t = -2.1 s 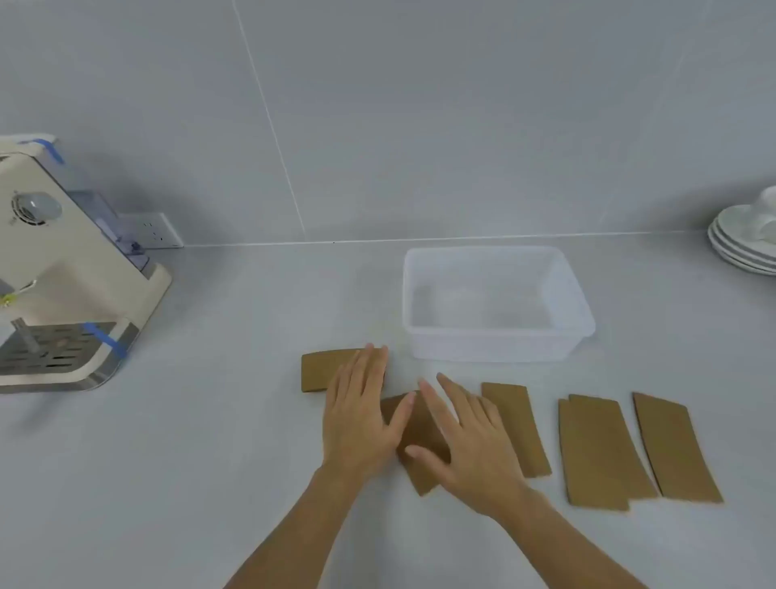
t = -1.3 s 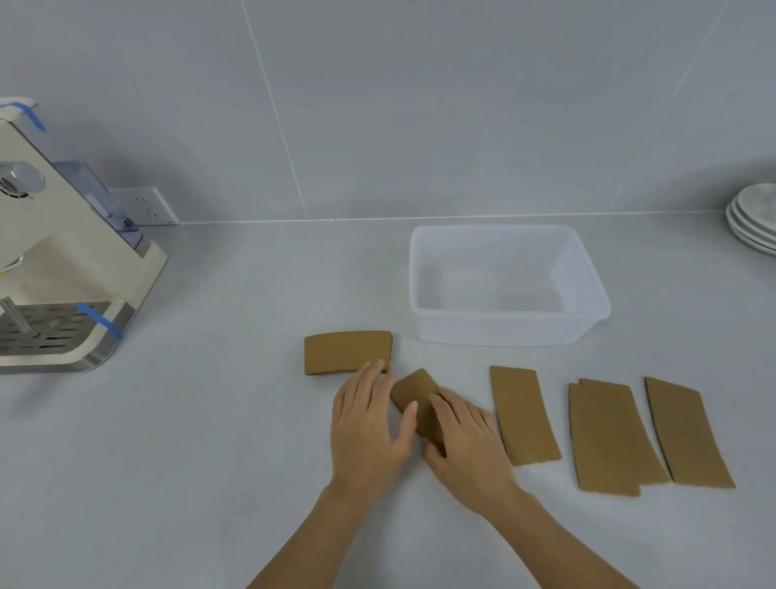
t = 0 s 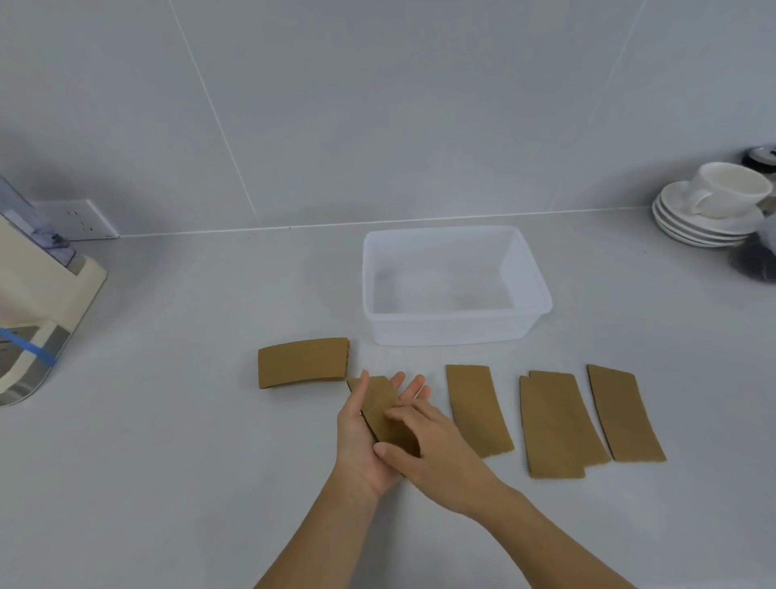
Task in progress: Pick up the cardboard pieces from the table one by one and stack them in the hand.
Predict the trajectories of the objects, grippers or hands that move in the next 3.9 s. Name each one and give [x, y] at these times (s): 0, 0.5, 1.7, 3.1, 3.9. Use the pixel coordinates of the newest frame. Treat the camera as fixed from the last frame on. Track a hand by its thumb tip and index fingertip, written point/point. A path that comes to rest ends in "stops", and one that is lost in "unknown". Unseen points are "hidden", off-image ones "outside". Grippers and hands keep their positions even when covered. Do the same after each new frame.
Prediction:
brown cardboard sleeve: [383, 414] [401, 428] [383, 425] hidden hidden
brown cardboard sleeve: [478, 409] [478, 409] [409, 408] [462, 432] [466, 430]
brown cardboard sleeve: [548, 427] [548, 427] [548, 427] [548, 427] [507, 382]
left hand: [374, 368]/[414, 372] [387, 374]/[421, 379] [390, 373]/[433, 377] [453, 372]/[482, 388] [454, 367]/[487, 381]
right hand: [375, 440]/[377, 405] [455, 388]/[472, 366] [399, 415]/[410, 385] [521, 406]/[572, 381] [488, 390]/[504, 363]

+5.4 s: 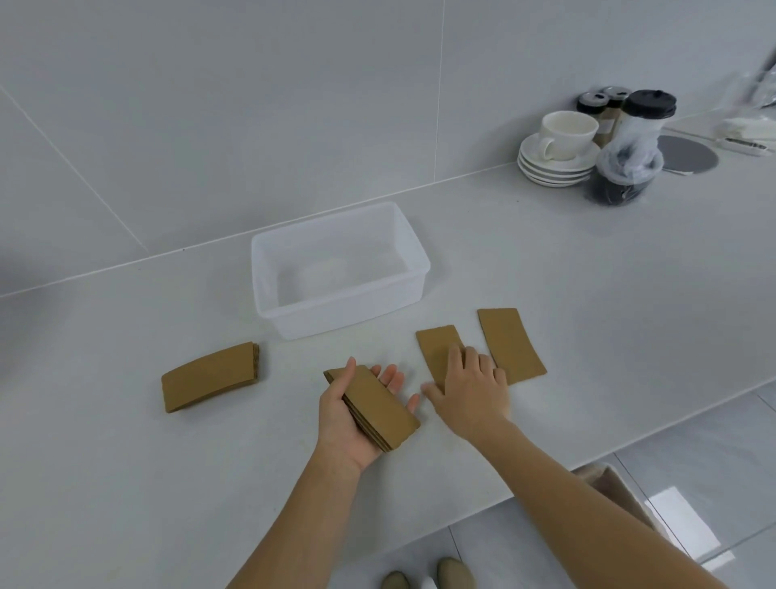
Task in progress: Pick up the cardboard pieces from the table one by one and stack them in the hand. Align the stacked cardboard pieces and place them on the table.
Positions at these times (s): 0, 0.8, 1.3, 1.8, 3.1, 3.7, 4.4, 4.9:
brown cardboard sleeve: [441, 352] [385, 346] [350, 400] [377, 396] [378, 388] hidden hidden hidden
brown cardboard sleeve: [512, 344] [512, 344] [512, 344] [512, 344] [394, 339] [326, 423] [312, 463] [266, 389]
left hand: [364, 356]/[385, 366] [354, 346]/[390, 352] [351, 359]/[378, 362] [369, 351]/[383, 355] [357, 341]/[387, 345] [327, 380]/[343, 375] [337, 438]/[363, 405] [264, 393]/[278, 356]
right hand: [425, 375]/[454, 346] [388, 369]/[398, 352] [354, 416]/[358, 387] [425, 347]/[434, 323] [396, 361]/[396, 338] [328, 435]/[324, 414] [316, 407]/[303, 399] [301, 351]/[297, 339]

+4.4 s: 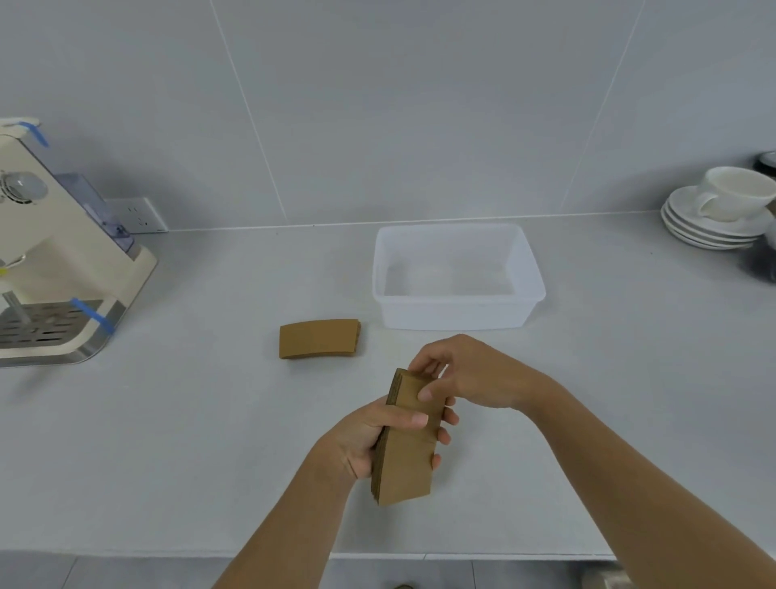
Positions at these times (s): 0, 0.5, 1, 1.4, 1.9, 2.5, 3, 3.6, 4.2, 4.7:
stack of brown cardboard sleeves: [319, 339] [319, 339] [319, 339] [319, 339] [319, 339] [318, 344] [318, 330] [316, 349] [317, 341] [327, 357]
brown cardboard sleeve: [409, 440] [380, 357] [331, 335] [307, 354] [288, 310] [290, 314] hidden hidden hidden hidden
left hand: [437, 426]/[458, 406] [384, 365]/[395, 337] [321, 364]/[318, 347] [296, 372]/[300, 360] [281, 325]/[285, 327] [304, 322]/[285, 334] [307, 345]/[290, 319] [298, 341]/[285, 322] [282, 331]/[295, 331] [293, 345]/[305, 347]
right hand: [416, 393]/[405, 382] [415, 339]/[417, 327] [389, 329]/[391, 318] [364, 354]/[366, 350] [342, 317]/[351, 318] [326, 328]/[350, 337] [330, 351]/[338, 328] [316, 365]/[342, 313] [346, 315]/[334, 319] [357, 332]/[344, 336]

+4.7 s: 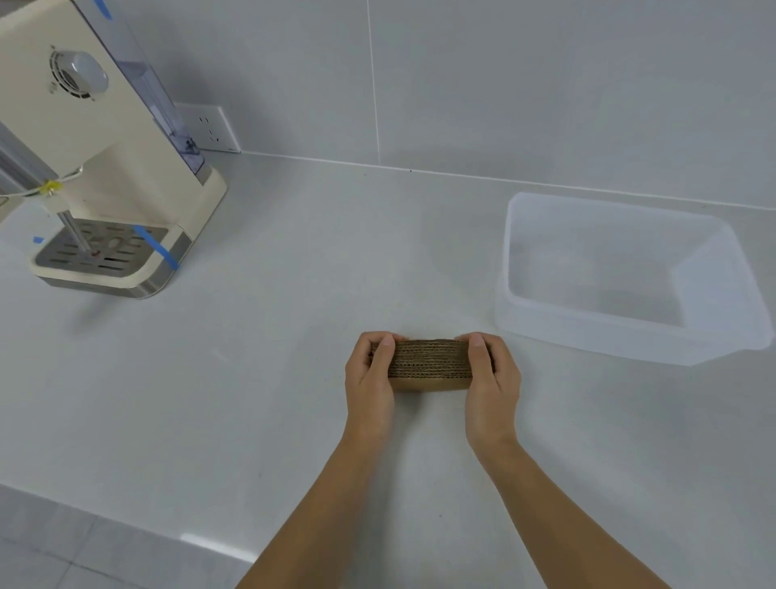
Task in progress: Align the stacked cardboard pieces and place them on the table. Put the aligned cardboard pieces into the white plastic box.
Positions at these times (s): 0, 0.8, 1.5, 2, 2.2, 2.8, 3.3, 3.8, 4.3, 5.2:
stack of brown cardboard sleeves: [430, 363] [423, 365] [429, 371] [430, 373] [430, 372] [572, 272] outside [694, 204] [640, 222] [645, 223]
left hand: [387, 336]/[403, 344] [405, 391]/[386, 331] [395, 379]/[387, 342] [394, 379]/[388, 341] [392, 378]/[388, 340] [454, 275]/[458, 240] [599, 203]/[610, 173] [581, 223]/[580, 224] [556, 241]/[553, 252] [550, 241]/[550, 246]
right hand: [472, 337]/[456, 340] [475, 335]/[458, 351] [448, 372]/[468, 319] [474, 393]/[477, 347] [472, 386]/[482, 349] [570, 287]/[601, 256] [721, 225]/[752, 198] [666, 246]/[659, 246] [635, 257]/[637, 266] [628, 256]/[629, 270]

